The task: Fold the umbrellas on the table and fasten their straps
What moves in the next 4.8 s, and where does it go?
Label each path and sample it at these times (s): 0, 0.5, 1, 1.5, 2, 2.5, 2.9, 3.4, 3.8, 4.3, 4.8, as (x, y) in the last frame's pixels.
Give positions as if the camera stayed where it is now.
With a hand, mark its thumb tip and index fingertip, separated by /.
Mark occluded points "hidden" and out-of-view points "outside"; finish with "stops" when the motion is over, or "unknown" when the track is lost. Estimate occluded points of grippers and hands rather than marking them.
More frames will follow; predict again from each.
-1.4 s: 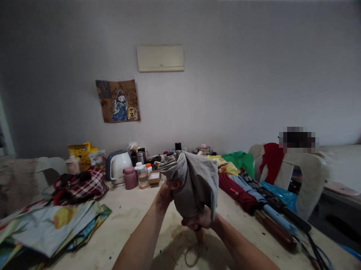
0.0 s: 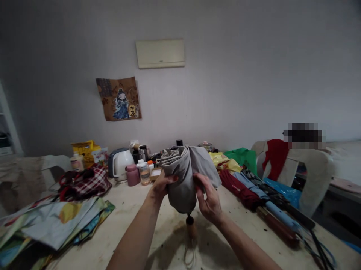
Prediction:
grey folding umbrella with wooden handle: (184, 187) (183, 187) (187, 186) (194, 187) (202, 190) (207, 185) (210, 186) (213, 188) (208, 185) (205, 192) (201, 185)
left hand: (178, 179)/(179, 162) (176, 181)/(179, 164) (192, 175)/(190, 161) (204, 185)/(203, 168) (208, 200)/(208, 185) (212, 195)/(204, 179) (213, 198)/(201, 171) (219, 205)/(203, 170) (212, 200)/(201, 178) (214, 212)/(213, 195) (204, 203)/(198, 187)
right hand: (199, 190)/(196, 176) (191, 191)/(191, 204) (220, 168)/(211, 162) (186, 164)/(204, 133) (204, 154)/(207, 139) unknown

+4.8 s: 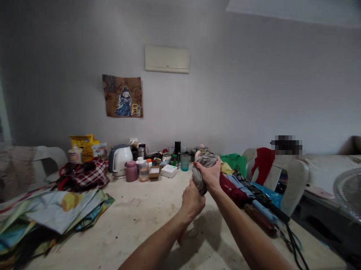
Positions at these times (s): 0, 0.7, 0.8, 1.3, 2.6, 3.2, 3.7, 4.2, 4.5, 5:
grey folding umbrella with wooden handle: (200, 181) (199, 180) (201, 180) (205, 183) (204, 184) (206, 185) (207, 184) (208, 184) (208, 183) (204, 180)
left hand: (201, 197)/(197, 183) (204, 197)/(200, 183) (207, 196)/(195, 176) (203, 185)/(197, 186) (205, 198)/(200, 191) (207, 202)/(207, 190) (207, 190)/(208, 189) (195, 175)/(190, 176) (207, 203)/(203, 179) (202, 196)/(201, 186)
right hand: (196, 162)/(212, 155) (198, 162)/(207, 160) (201, 162)/(208, 160) (211, 163)/(212, 164) (202, 173)/(205, 171) (207, 171)/(209, 171) (208, 173)/(208, 172) (209, 172)/(212, 171) (203, 173)/(207, 173) (203, 175)/(205, 168)

